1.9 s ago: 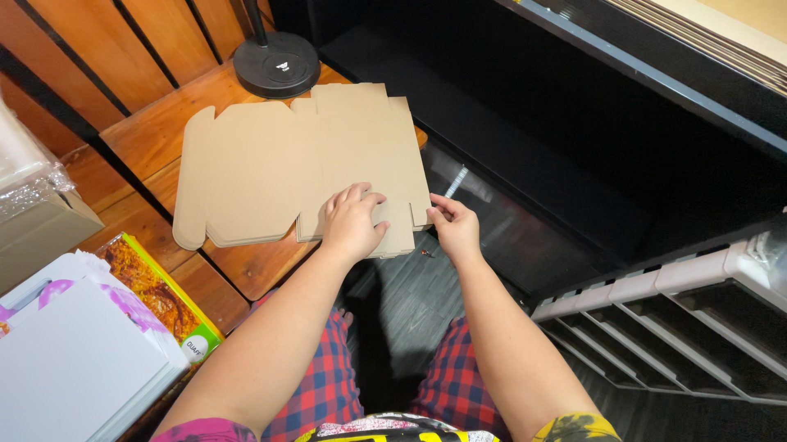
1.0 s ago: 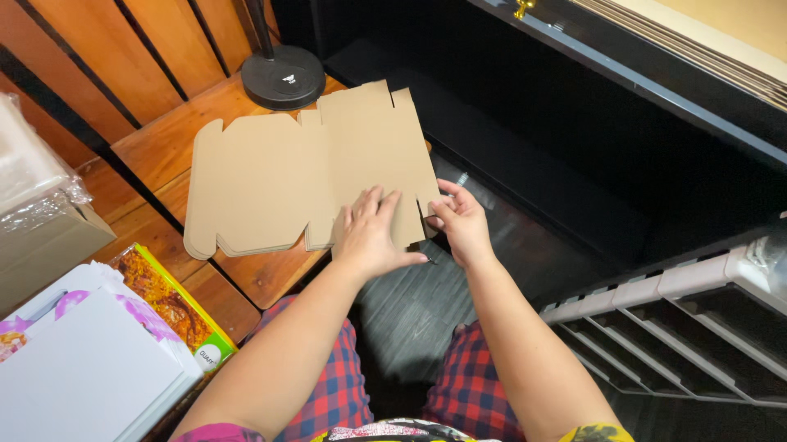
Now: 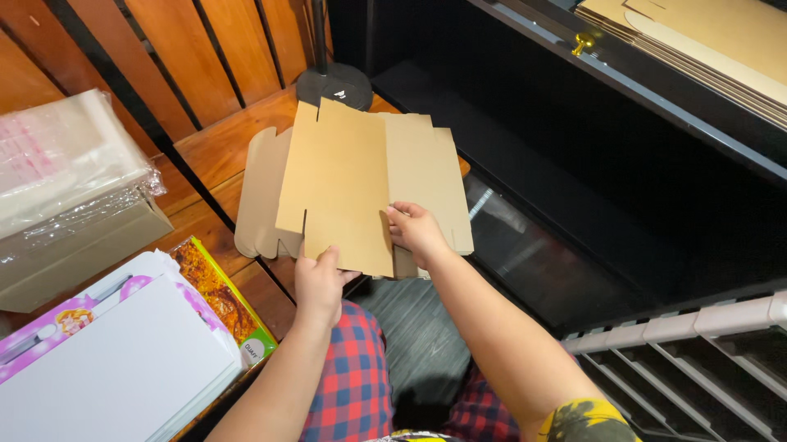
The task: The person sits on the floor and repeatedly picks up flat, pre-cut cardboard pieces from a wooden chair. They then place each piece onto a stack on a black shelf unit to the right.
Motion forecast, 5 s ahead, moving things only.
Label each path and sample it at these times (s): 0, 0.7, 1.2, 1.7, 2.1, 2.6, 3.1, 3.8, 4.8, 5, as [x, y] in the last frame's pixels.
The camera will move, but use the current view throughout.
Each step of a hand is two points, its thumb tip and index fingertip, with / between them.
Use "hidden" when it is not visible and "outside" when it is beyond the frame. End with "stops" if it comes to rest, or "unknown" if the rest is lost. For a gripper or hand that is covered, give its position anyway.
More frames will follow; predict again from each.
flat die-cut brown cardboard box blank: [342, 187] [394, 186] [386, 203] [380, 205] [384, 198] [438, 118] outside outside outside outside
left hand: [333, 246]/[321, 226] [338, 236]/[329, 235] [325, 241]/[313, 233] [308, 244]/[297, 237] [307, 242]/[296, 234] [315, 211]/[304, 206] [545, 56]/[543, 41] outside outside [621, 4]/outside
right hand: [385, 207]/[393, 206] [379, 221]/[388, 211] [417, 216]/[423, 216] [455, 217]/[469, 218] [464, 215]/[478, 207] [567, 181]/[578, 158] outside outside outside outside

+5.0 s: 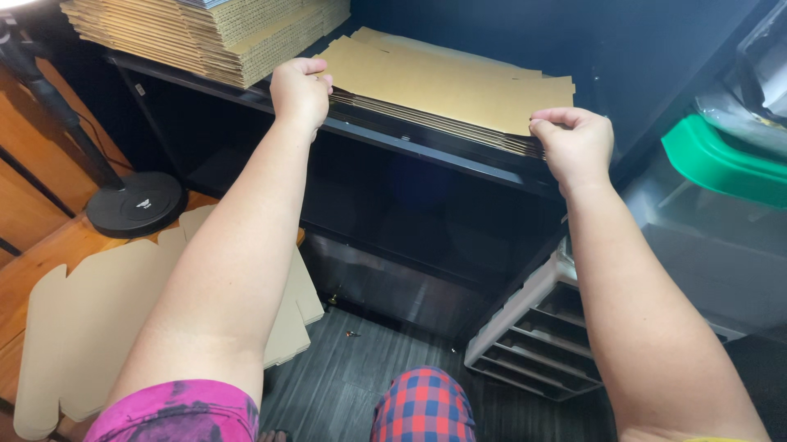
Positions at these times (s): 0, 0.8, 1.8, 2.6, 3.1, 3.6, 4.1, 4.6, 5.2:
flat die-cut brown cardboard box blank: [443, 80] [439, 85] [389, 121] stops
flat die-cut brown cardboard box blank: [117, 307] [117, 307] [117, 307] [117, 307] [117, 307] [114, 330] [102, 330] [35, 347] [50, 332]
left hand: [322, 81]/[324, 64] [325, 86]/[330, 80] [242, 300]/[237, 291] [256, 330]/[249, 312] [258, 329]/[251, 311] [275, 339]/[256, 308] [291, 362]/[259, 307] [229, 335]/[216, 297] [169, 348]/[164, 326]
right hand: [536, 125]/[533, 119] [534, 131]/[549, 124] [385, 224]/[390, 219] [309, 303]/[317, 291] [309, 304]/[315, 289] [308, 302]/[313, 288] [306, 303]/[310, 282] [254, 294]/[257, 270] [228, 313]/[232, 301]

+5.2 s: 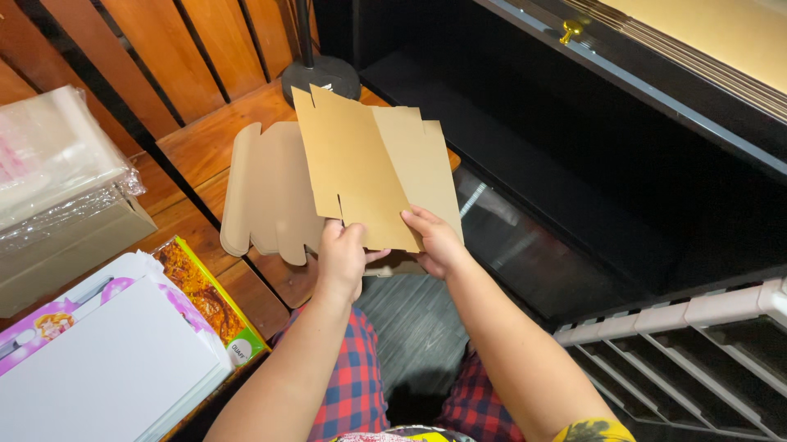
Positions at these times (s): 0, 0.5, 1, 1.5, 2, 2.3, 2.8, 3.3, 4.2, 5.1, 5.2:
flat die-cut brown cardboard box blank: [350, 174] [363, 175] [378, 222] [362, 188] [362, 181] [369, 185] [375, 186] [390, 146] outside outside outside
left hand: [363, 224]/[355, 204] [308, 207]/[277, 201] [317, 194]/[301, 206] [308, 200]/[296, 206] [322, 222]/[282, 215] [324, 227]/[307, 204] [323, 227]/[306, 200] [289, 222]/[275, 185] outside outside outside
right hand: [402, 212]/[400, 203] [428, 221]/[429, 200] [457, 239]/[448, 213] [467, 200]/[448, 202] [422, 224]/[453, 207] [431, 225]/[449, 197] [442, 222]/[449, 202] [496, 210]/[504, 169] outside outside outside

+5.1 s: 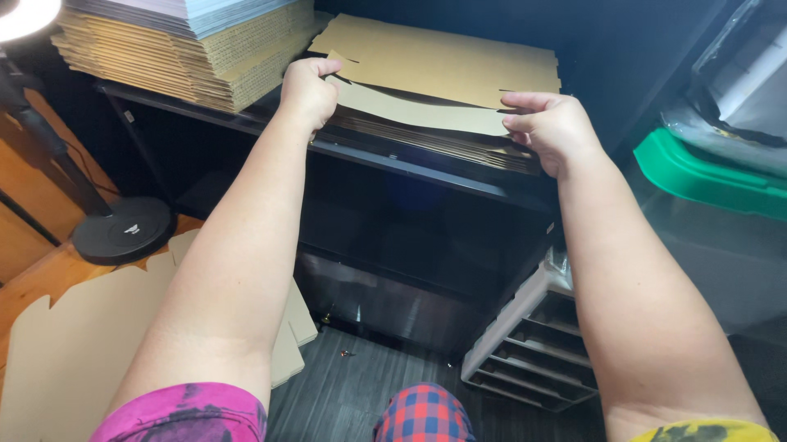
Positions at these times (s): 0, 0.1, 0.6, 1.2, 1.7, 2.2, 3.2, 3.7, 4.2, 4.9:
flat die-cut brown cardboard box blank: [433, 74] [431, 82] [430, 105] [425, 105] [428, 105] [423, 106] [388, 158] stops
flat die-cut brown cardboard box blank: [92, 338] [92, 338] [92, 338] [92, 338] [92, 338] [92, 338] [92, 338] [92, 338] [92, 338] [112, 352]
left hand: [329, 87]/[340, 63] [331, 94]/[343, 75] [340, 103]/[344, 108] [346, 118]/[347, 110] [347, 119]/[349, 114] [331, 117]/[331, 117] [230, 344]/[228, 336] [268, 369]/[257, 337] [275, 387]/[257, 338] [277, 392]/[256, 336]
right hand: [503, 124]/[502, 100] [499, 130]/[497, 107] [491, 155]/[493, 142] [484, 159]/[491, 146] [482, 158]/[491, 150] [486, 152]/[502, 138] [303, 315]/[302, 309] [308, 330]/[312, 315] [301, 334]/[306, 314] [300, 331]/[304, 308]

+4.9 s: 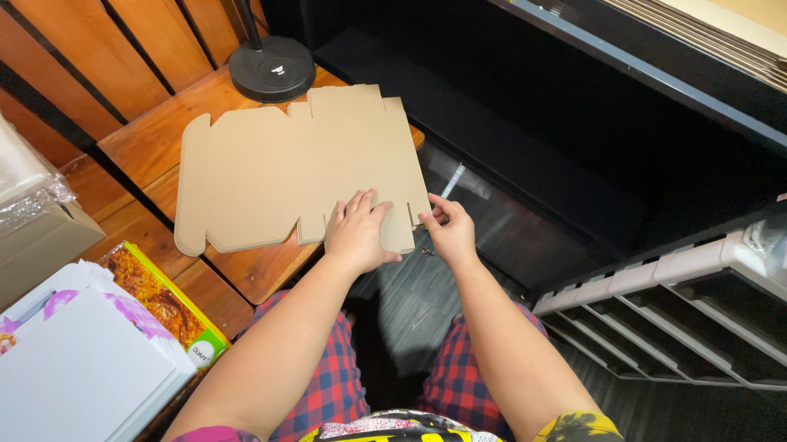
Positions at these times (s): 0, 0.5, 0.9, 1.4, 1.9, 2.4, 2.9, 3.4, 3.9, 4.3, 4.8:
flat die-cut brown cardboard box blank: [303, 174] [302, 173] [294, 169] [267, 167] [253, 182] [295, 163] [335, 176] [328, 178] [323, 169] [339, 82] outside
left hand: [400, 261]/[389, 205] [409, 259]/[392, 200] [398, 237]/[385, 182] [291, 218]/[281, 193] [252, 243]/[241, 226] [264, 223]/[232, 224] [283, 223]/[270, 216] [259, 222]/[249, 222] [245, 222]/[236, 219] [201, 192]/[190, 178] outside
right hand: [422, 215]/[431, 194] [419, 202]/[427, 184] [406, 176]/[411, 166] [338, 177]/[343, 167] [317, 195]/[319, 189] [338, 197]/[347, 182] [339, 207]/[346, 203] [422, 186]/[431, 190] [427, 191]/[437, 184] [512, 171]/[521, 146] outside

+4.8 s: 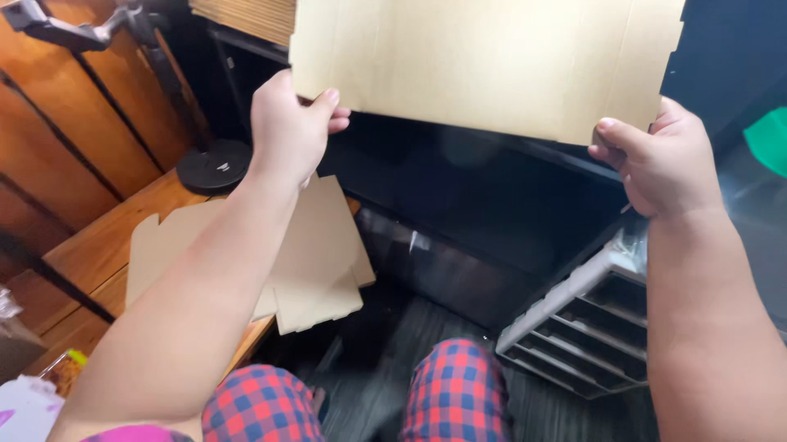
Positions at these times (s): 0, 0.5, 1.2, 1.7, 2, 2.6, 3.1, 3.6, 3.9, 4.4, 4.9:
flat die-cut brown cardboard box blank: [480, 55] [535, 29] [531, 52] [531, 61] [529, 64] [526, 65] [524, 66] [522, 96] stops
left hand: [328, 94]/[330, 86] [398, 30]/[400, 24] [416, 50]/[398, 38] [415, 59]/[397, 36] [417, 61]/[411, 54] [415, 64]/[412, 61] [396, 58]/[398, 53] [320, 178]/[305, 167] [297, 249]/[287, 240] [317, 282]/[314, 272] [337, 300]/[327, 273]
right hand: [601, 125]/[608, 96] [627, 98]/[648, 68] [615, 106]/[666, 63] [616, 110]/[614, 100] [616, 115]/[612, 107] [607, 119]/[613, 108] [624, 118]/[631, 102] [544, 158]/[547, 146] [438, 211]/[437, 203] [380, 269]/[382, 260] [364, 278]/[370, 264]

